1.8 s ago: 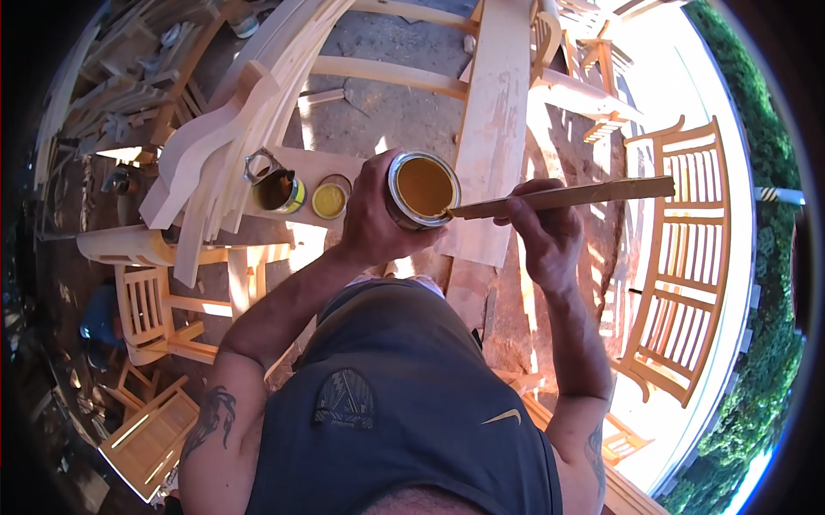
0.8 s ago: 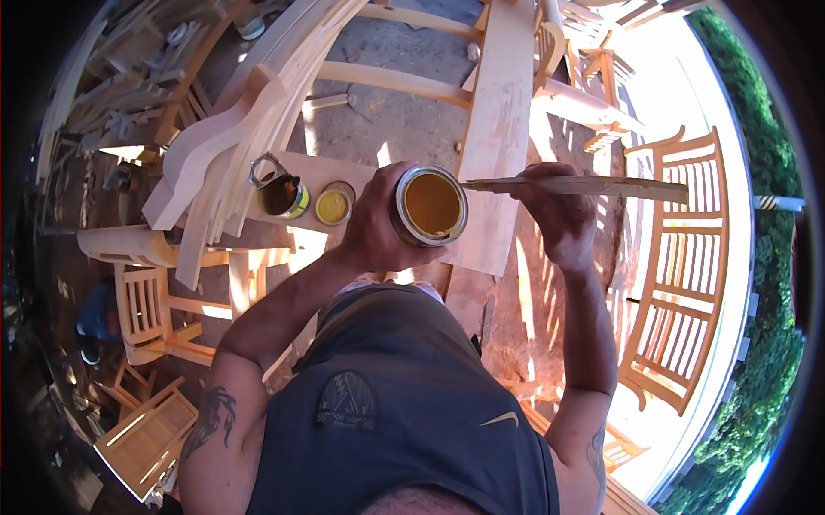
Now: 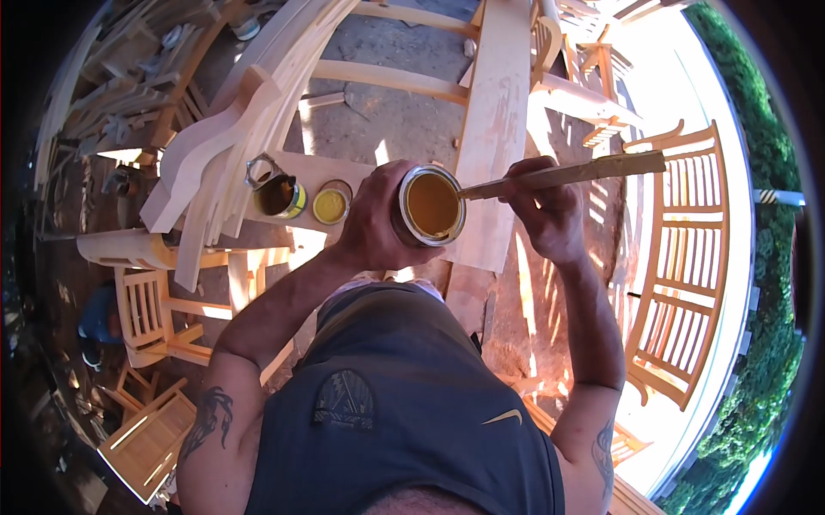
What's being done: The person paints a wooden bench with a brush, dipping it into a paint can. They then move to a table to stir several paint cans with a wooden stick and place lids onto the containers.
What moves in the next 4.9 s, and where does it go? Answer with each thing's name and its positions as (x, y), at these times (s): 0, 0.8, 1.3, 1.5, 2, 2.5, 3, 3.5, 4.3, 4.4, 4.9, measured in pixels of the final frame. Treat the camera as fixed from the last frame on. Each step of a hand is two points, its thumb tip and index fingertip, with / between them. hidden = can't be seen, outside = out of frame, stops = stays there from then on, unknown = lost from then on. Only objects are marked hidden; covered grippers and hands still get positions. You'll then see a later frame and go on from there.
metal can of yellow-ochre paint: (429, 206) (427, 190) (415, 182) (416, 184) (420, 190) (427, 199) (422, 185) (420, 194) stops
wooden stirring stick: (562, 175) (554, 208) (538, 211) (526, 251) (575, 207) (558, 184) (549, 197) (561, 182) (559, 219) (553, 234) (579, 227)
left hand: (437, 244)/(419, 162) (438, 214)/(409, 154) (433, 216)/(396, 143) (431, 222)/(400, 144) (430, 233)/(405, 147) (435, 239)/(416, 156) (430, 212)/(406, 147) (431, 235)/(405, 151) (433, 234)/(410, 152) (434, 235)/(411, 152) (425, 245)/(419, 156)
right hand: (508, 185)/(509, 186) (504, 200)/(506, 197) (488, 204)/(497, 190) (469, 234)/(473, 222) (524, 199)/(529, 191) (502, 181)/(506, 180) (496, 195)/(498, 194) (516, 182)/(519, 165) (511, 222)/(517, 209) (499, 228)/(505, 215) (527, 224)/(535, 209)

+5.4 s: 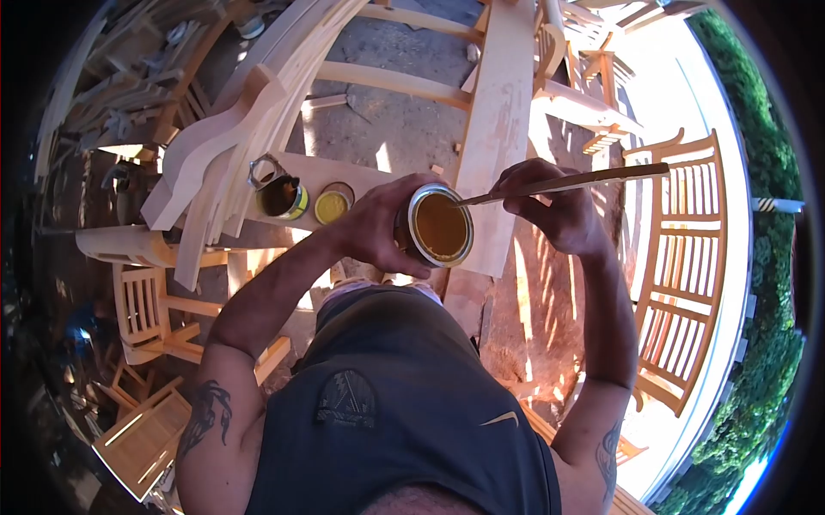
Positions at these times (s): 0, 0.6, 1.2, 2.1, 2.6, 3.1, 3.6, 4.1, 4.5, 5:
metal can of yellow-ochre paint: (434, 225) (437, 206) (424, 193) (432, 217) (433, 215) (437, 205) (425, 201) (418, 189) (412, 195) (328, 234)
wooden stirring stick: (563, 182) (570, 198) (538, 264) (557, 178) (550, 201) (555, 177) (562, 197) (561, 250) (567, 190) (483, 131)
left hand: (423, 275)/(448, 187) (441, 241)/(437, 160) (433, 231)/(411, 148) (420, 262)/(438, 173) (421, 259)/(438, 175) (436, 237)/(429, 161) (430, 234)/(406, 159) (429, 229)/(398, 148) (421, 240)/(389, 151) (340, 260)/(294, 208)
right hand: (507, 203)/(505, 193) (508, 213)/(508, 213) (479, 244)/(483, 232) (486, 193)/(486, 181) (484, 208)/(481, 199) (490, 205)/(489, 203) (494, 211)/(494, 196) (497, 240)/(503, 229) (520, 194)/(524, 170) (446, 163)/(447, 146)

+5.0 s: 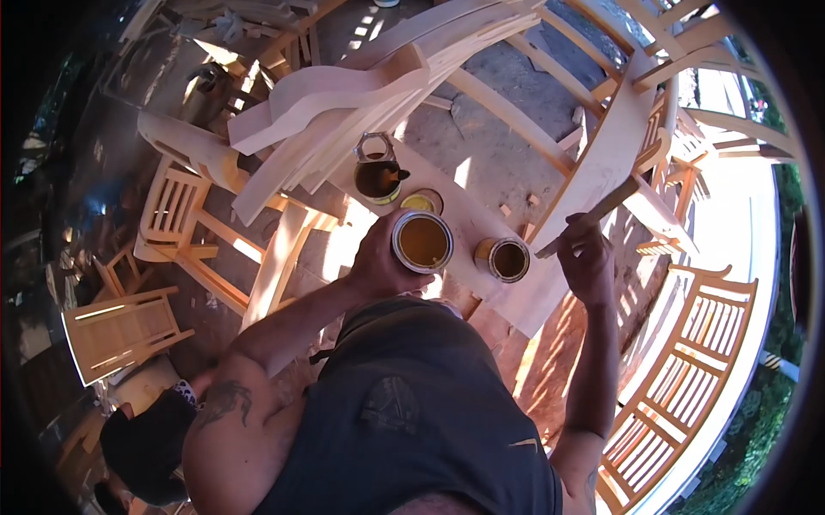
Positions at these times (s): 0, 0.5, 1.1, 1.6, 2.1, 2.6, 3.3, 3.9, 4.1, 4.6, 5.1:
metal can of yellow-ochre paint: (421, 242) (376, 245) (388, 242) (450, 243) (463, 242) (468, 248) stops
wooden stirring stick: (590, 216) (399, 166) (375, 173) stops
metal can lid with yellow underside: (418, 205) (418, 205) (418, 205) (418, 205) (418, 205) (424, 211) (475, 204) (469, 243) stops
left hand: (429, 274)/(411, 207) (384, 274)/(362, 215) (391, 269)/(375, 208) (449, 267)/(449, 214) (448, 259)/(452, 206) (430, 233)/(436, 189) (483, 230)/(478, 183) (464, 265)/(469, 243) (459, 265)/(467, 244) (486, 262)/(496, 228) (492, 247)/(494, 228)
right hand: (563, 237)/(570, 224) (440, 171)/(430, 163) (415, 136)/(408, 125) (483, 307)/(479, 300) (477, 339)/(478, 334) (482, 354)/(483, 350) (479, 356)/(479, 353) stops

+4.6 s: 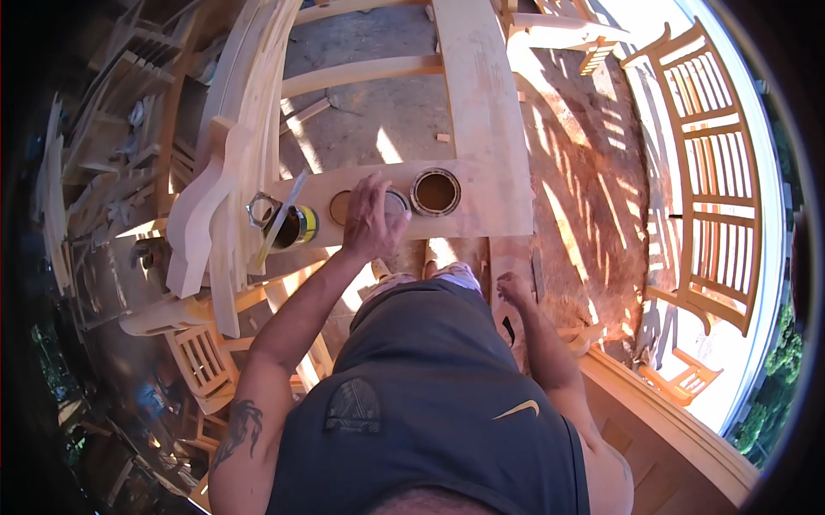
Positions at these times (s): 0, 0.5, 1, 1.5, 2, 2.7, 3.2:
left hand: (407, 216)/(389, 183) (408, 197)/(399, 179) (405, 185)/(394, 171) (399, 182)/(388, 165) (368, 303)/(359, 298) (402, 237)/(377, 187) (402, 236)/(376, 189)
right hand: (498, 285)/(497, 280) (499, 282)/(498, 279) (507, 278)/(503, 277) (500, 263)/(497, 263) (465, 246)/(469, 243) (478, 245)/(481, 239) (445, 180)/(441, 176)

